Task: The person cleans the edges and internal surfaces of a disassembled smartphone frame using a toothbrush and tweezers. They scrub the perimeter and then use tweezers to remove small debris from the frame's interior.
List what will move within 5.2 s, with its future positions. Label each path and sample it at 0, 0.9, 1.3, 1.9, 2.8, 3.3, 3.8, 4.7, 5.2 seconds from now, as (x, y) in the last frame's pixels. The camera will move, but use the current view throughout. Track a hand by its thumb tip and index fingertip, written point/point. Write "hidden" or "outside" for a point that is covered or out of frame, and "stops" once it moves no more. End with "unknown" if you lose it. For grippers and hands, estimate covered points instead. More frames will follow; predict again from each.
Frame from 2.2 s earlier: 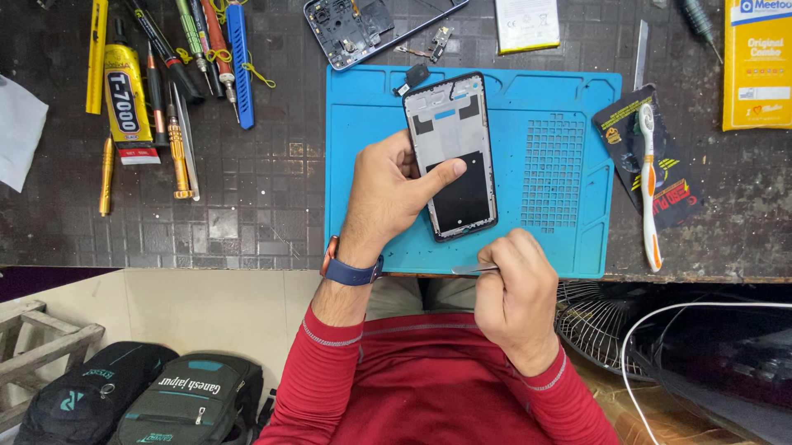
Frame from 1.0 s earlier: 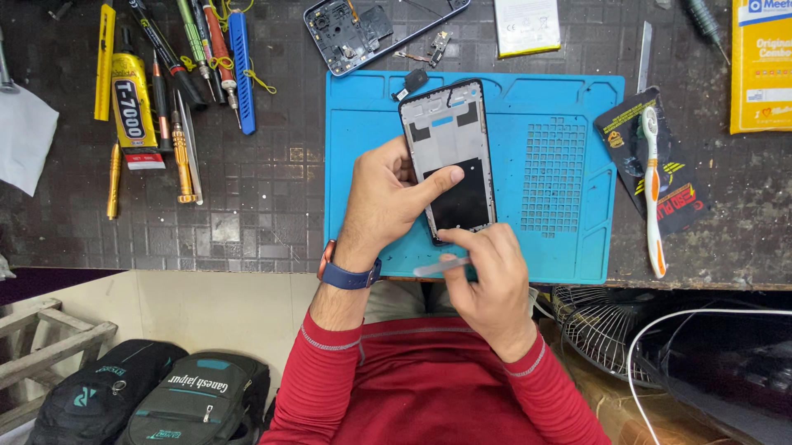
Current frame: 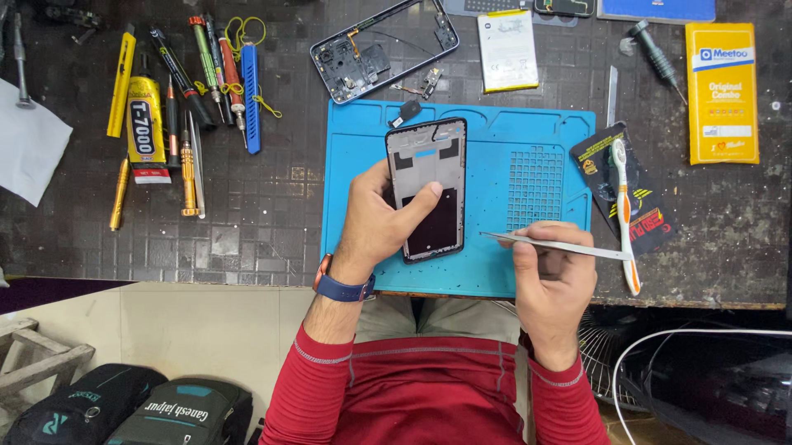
smartphone mid-frame: (428, 189) (434, 227) stops
left hand: (434, 189)/(432, 164) (445, 235)/(452, 203) (446, 231)/(460, 203) stops
right hand: (519, 244)/(538, 232) (540, 235)/(537, 226) (533, 233)/(539, 229) (537, 236)/(542, 231) (528, 239)/(532, 241) (534, 238)/(537, 238) (534, 233)/(537, 234) (533, 233)/(537, 238) (527, 230)/(525, 233)

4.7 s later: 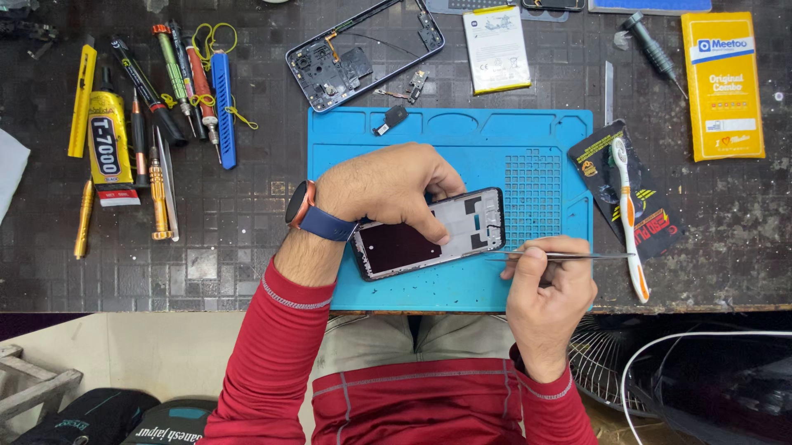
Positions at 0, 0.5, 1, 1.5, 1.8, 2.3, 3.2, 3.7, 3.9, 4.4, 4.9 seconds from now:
metal tweezers: (558, 256) (551, 250) (559, 251) (556, 247) (547, 246) (540, 249) (524, 253) (523, 259) (527, 261) (512, 260) (511, 263)
right hand: (532, 244)/(536, 248) (525, 240)/(523, 243) (534, 241)/(533, 244) (525, 240)/(525, 242) (522, 242)/(518, 241) (515, 243)/(515, 242) (499, 249)/(499, 249) (495, 253)/(497, 254) (494, 255)/(495, 254) (488, 258)/(488, 255) (481, 258)/(478, 256)

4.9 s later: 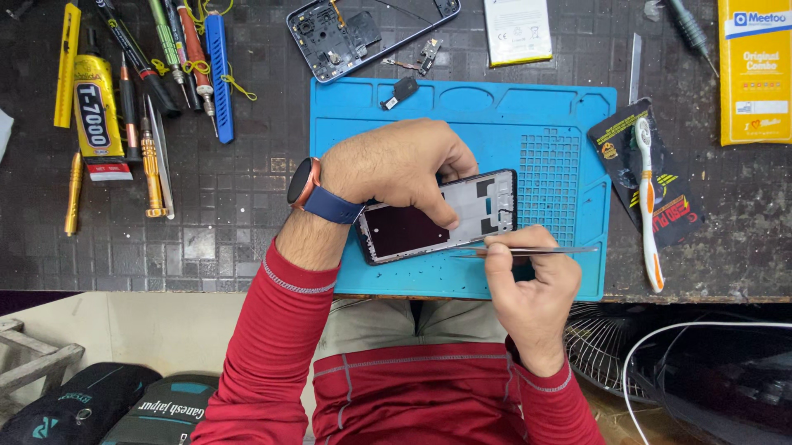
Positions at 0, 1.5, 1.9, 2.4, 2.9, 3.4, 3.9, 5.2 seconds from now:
metal tweezers: (526, 251) (557, 250) (573, 228) (595, 108) (547, 88) stops
white and orange toothbrush: (647, 201) (647, 201) (647, 201) (645, 173) (649, 239) (534, 302) (507, 306) (489, 311)
right hand: (492, 244)/(489, 242) (531, 241)/(530, 242) (566, 213)/(546, 235) (623, 151)/(670, 135) (639, 246)/(659, 226) (520, 308)/(506, 259) (491, 306)/(477, 258) (469, 317)/(456, 266)

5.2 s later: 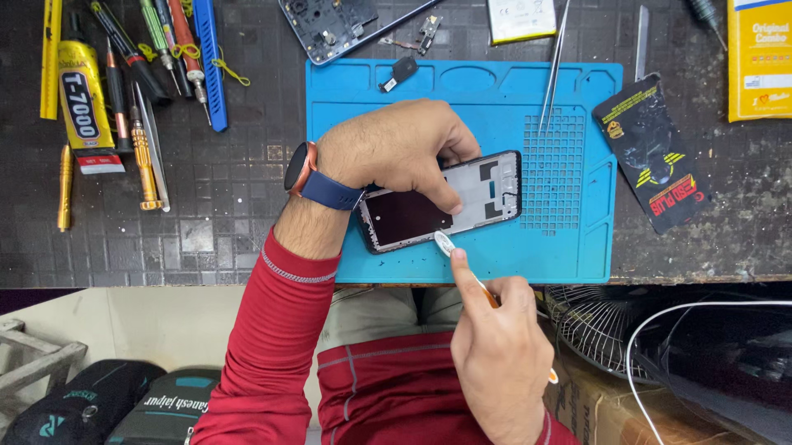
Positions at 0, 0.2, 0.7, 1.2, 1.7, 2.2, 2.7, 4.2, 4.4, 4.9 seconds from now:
smartphone mid-frame: (441, 203) (439, 204) (439, 204) (437, 204) (434, 203) (435, 201) (437, 202) (487, 197) (510, 190) (496, 162)
white and orange toothbrush: (491, 300) (528, 289) (522, 293) (518, 291) (550, 243) (525, 253) (440, 285) (578, 288) (423, 349) (487, 309)
left hand: (451, 214)/(469, 179) (449, 214)/(468, 183) (448, 213)/(463, 183) (446, 215)/(463, 183) (443, 214)/(465, 182) (445, 213)/(471, 177) (447, 213)/(466, 182) (513, 187)/(512, 179) (524, 175)/(532, 165) (522, 139)/(519, 127)
right hand: (472, 307)/(458, 256) (514, 296)/(504, 241) (506, 297)/(501, 240) (505, 297)/(493, 243) (530, 257)/(476, 221) (505, 271)/(457, 234) (421, 299)/(376, 270) (565, 274)/(576, 243) (420, 363)/(376, 350) (489, 324)/(461, 287)

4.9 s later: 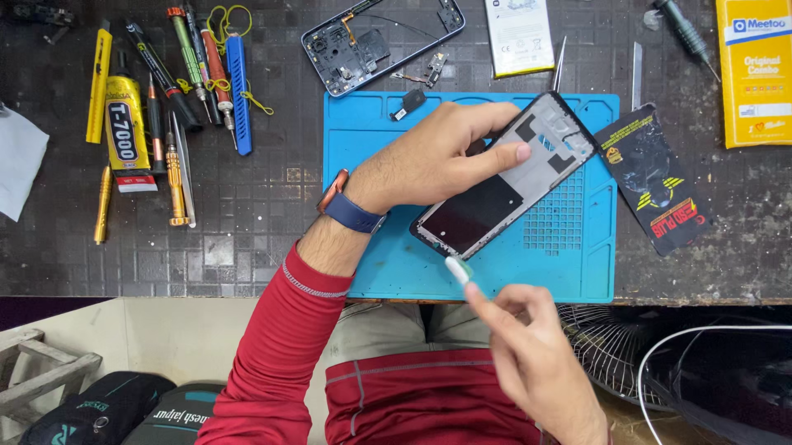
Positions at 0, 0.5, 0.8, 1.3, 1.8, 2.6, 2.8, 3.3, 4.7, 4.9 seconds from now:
smartphone mid-frame: (505, 177) (513, 176) (511, 183) (511, 189) (507, 187) (505, 187) (505, 186) (505, 186) (500, 188) (491, 189)
white and orange toothbrush: (497, 319) (529, 297) (502, 281) (507, 322) (517, 305) (497, 305) (501, 314) (502, 324) (507, 322) (533, 327)
left hand: (529, 154)/(527, 143) (512, 158)/(510, 150) (512, 94)/(492, 160) (513, 105)/(476, 164) (522, 129)/(498, 157) (527, 131)/(511, 145) (524, 131)/(511, 148) (525, 130)/(512, 145) (516, 132)/(500, 149) (508, 129)/(490, 149)
right hand: (500, 334)/(472, 297) (534, 311)/(539, 268) (506, 289)/(503, 248) (508, 335)/(498, 295) (521, 314)/(515, 281) (505, 315)/(495, 282) (504, 323)/(495, 288) (512, 322)/(499, 291) (510, 335)/(505, 291) (533, 340)/(534, 296)

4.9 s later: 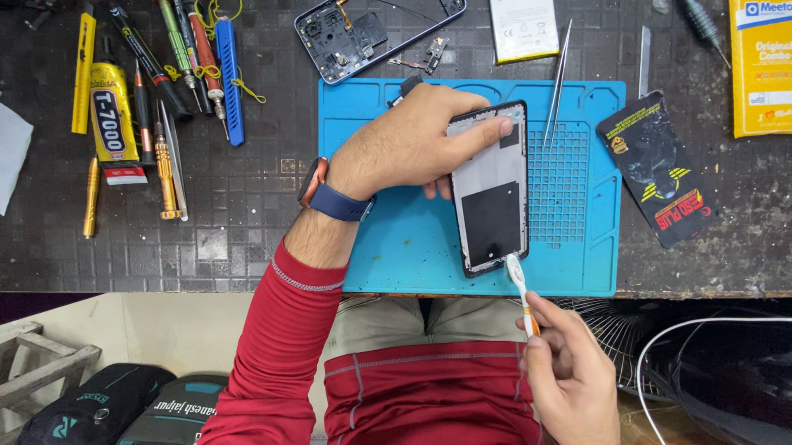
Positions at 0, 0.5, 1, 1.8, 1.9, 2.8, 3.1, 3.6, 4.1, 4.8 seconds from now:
white and orange toothbrush: (532, 328) (527, 323) (503, 331) (509, 319) (487, 323) (507, 317) (511, 326) (515, 338) (516, 318) (512, 324)
right hand: (533, 341)/(533, 296) (518, 336)/(528, 292) (493, 343)/(501, 300) (512, 329)/(510, 286) (492, 333)/(486, 289) (504, 337)/(486, 292) (507, 341)/(488, 294) (514, 350)/(502, 309) (512, 337)/(496, 289) (512, 344)/(490, 293)

